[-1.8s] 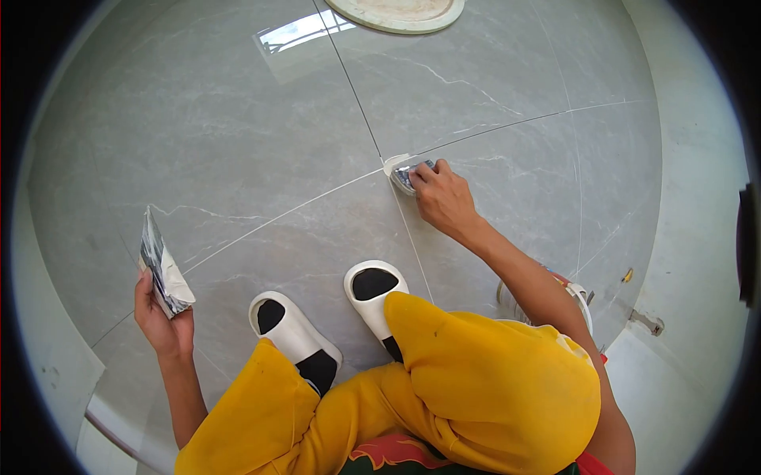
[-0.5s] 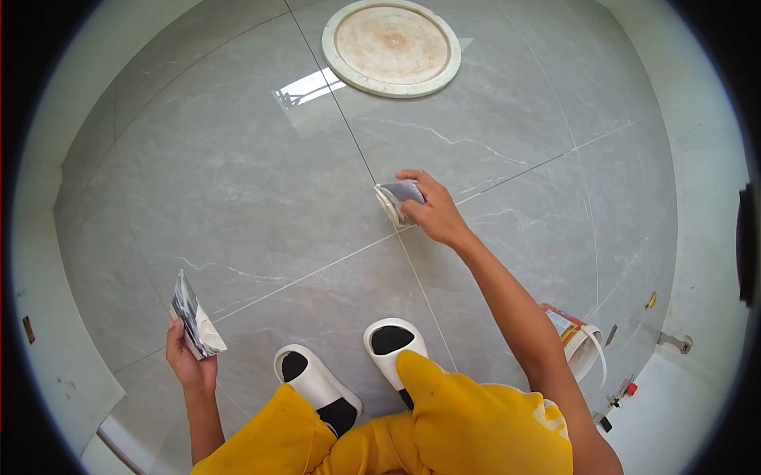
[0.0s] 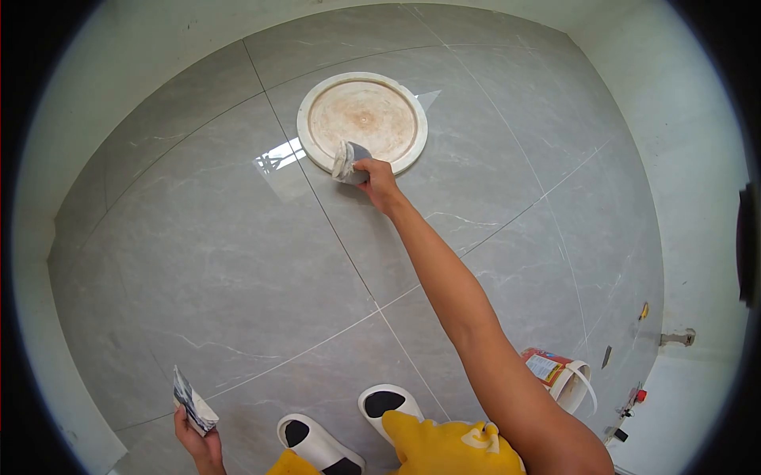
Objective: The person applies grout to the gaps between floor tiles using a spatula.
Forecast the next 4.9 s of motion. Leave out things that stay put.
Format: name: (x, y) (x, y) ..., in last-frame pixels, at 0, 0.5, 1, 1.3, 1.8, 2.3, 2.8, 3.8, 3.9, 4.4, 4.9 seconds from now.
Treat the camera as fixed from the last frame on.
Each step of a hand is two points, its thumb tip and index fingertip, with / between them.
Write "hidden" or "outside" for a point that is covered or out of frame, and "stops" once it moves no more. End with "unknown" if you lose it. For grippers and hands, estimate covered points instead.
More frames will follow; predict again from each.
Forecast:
wide dark grout-smeared scraper blade: (194, 403) (187, 403) (189, 398) (189, 397) (187, 400) (192, 398) (311, 355) (225, 288) (207, 281) (200, 207) (202, 212)
small gray grout spatula: (351, 163) (442, 155) (472, 259) (475, 252) (496, 236) (482, 241) (362, 338) (546, 232) (531, 233) (515, 226) (529, 213)
round stained white bucket lid: (361, 122) (400, 127) stops
left hand: (179, 405)/(182, 394) (174, 406)/(178, 397) (176, 403)/(182, 396) (176, 400)/(182, 393) (175, 403)/(181, 396) (180, 402)/(185, 391) (289, 351)/(298, 342) (208, 288)/(218, 281) (191, 285)/(202, 281) (182, 217)/(192, 203) (191, 215)/(205, 208)
right hand: (357, 160)/(351, 162) (448, 153)/(441, 150) (482, 274)/(478, 261) (489, 267)/(483, 258) (506, 252)/(502, 246) (482, 249)/(488, 246) (371, 358)/(357, 339) (550, 243)/(543, 232) (541, 243)/(534, 232) (528, 234)/(520, 226) (542, 219)/(535, 211)

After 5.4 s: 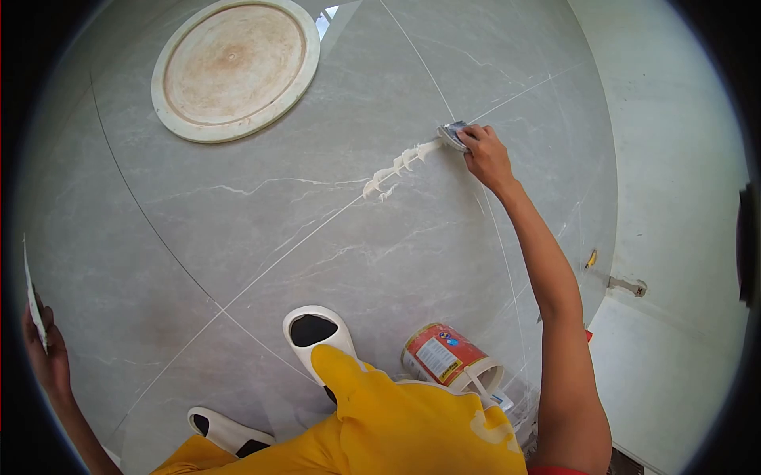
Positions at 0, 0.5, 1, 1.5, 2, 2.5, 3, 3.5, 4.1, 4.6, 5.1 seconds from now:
wide dark grout-smeared scraper blade: (34, 299) hidden hidden hidden hidden hidden hidden hidden (92, 421) (135, 370) (102, 385)
small gray grout spatula: (454, 135) (464, 154) (351, 202) (463, 134) (451, 144) (488, 126) (369, 187) (367, 194) (233, 140) (177, 221) (142, 341)
right hand: (470, 155)/(458, 144) (475, 163)/(472, 149) (354, 219)/(360, 204) (470, 147)/(465, 132) (469, 157)/(458, 145) (489, 140)/(491, 133) (374, 203)/(378, 189) (365, 208)/(378, 203) (231, 134)/(241, 124) (196, 243)/(193, 228) (162, 352)/(133, 342)

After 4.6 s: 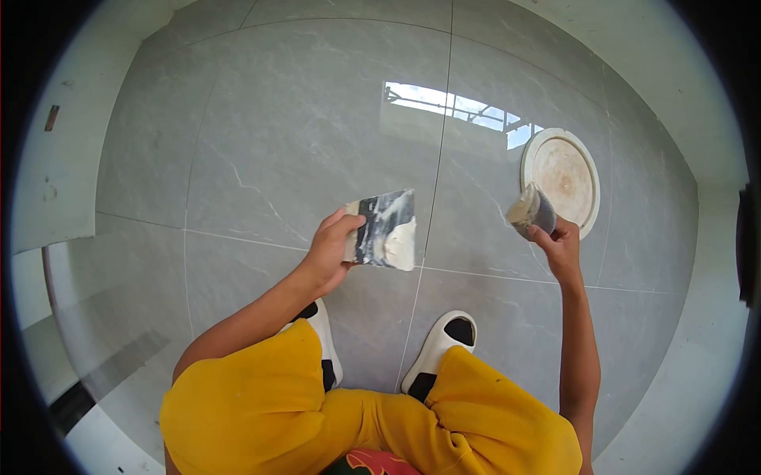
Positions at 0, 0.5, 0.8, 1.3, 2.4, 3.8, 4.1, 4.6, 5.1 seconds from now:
wide dark grout-smeared scraper blade: (383, 230) (370, 202) (411, 247) (301, 206) (265, 198) (265, 180) (267, 185) (253, 188) (272, 180)
small gray grout spatula: (531, 211) (455, 231) (444, 232) (431, 249) (445, 187) (434, 224) (431, 260) (452, 243) (414, 314)
left hand: (357, 216)/(368, 208) (345, 210)/(348, 197) (379, 268)/(398, 265) (278, 203)/(285, 190) (243, 199)/(249, 189) (235, 178)/(243, 167) (235, 181)/(242, 172) (226, 187)/(232, 178) (243, 180)/(251, 171)
right hand: (536, 232)/(533, 223) (454, 251)/(447, 223) (454, 256)/(428, 231) (448, 260)/(435, 246) (463, 193)/(457, 186) (449, 231)/(436, 219) (447, 267)/(434, 260) (467, 249)/(457, 237) (430, 319)/(421, 302)

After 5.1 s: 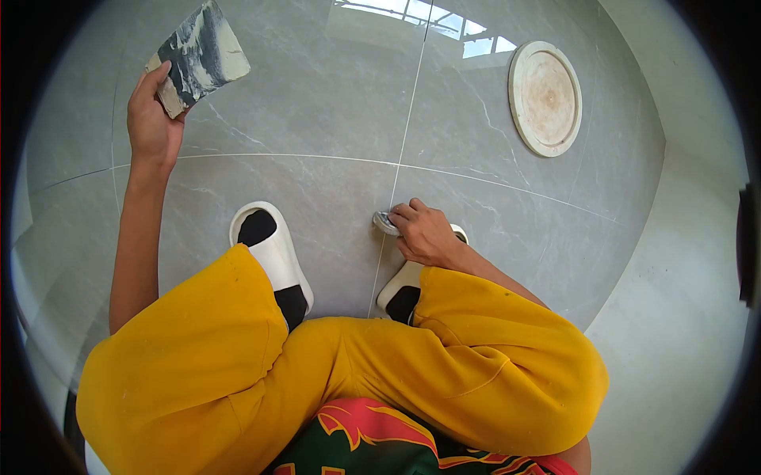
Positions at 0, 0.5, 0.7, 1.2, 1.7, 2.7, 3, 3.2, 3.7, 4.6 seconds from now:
wide dark grout-smeared scraper blade: (200, 58) (222, 78) (324, 140) (383, 168) (386, 176) (306, 120) (310, 124) (309, 123) (305, 120) (327, 145)
small gray grout spatula: (386, 222) (428, 134) (459, 123) (480, 159) (470, 151) (386, 216) (416, 139) (426, 149) (419, 114) (468, 179)
left hand: (159, 65)/(172, 53) (194, 75)/(203, 67) (320, 121)/(309, 114) (383, 162)/(365, 152) (382, 162)/(369, 151) (289, 106)/(291, 100) (292, 110)/(296, 104) (292, 110)/(294, 104) (285, 110)/(288, 102) (301, 124)/(313, 111)
right hand: (406, 227)/(395, 207) (446, 151)/(434, 130) (466, 143)/(461, 124) (484, 177)/(481, 161) (477, 171)/(470, 154) (405, 226)/(397, 205) (435, 158)/(423, 142) (444, 158)/(436, 150) (431, 132)/(428, 110) (478, 197)/(454, 162)

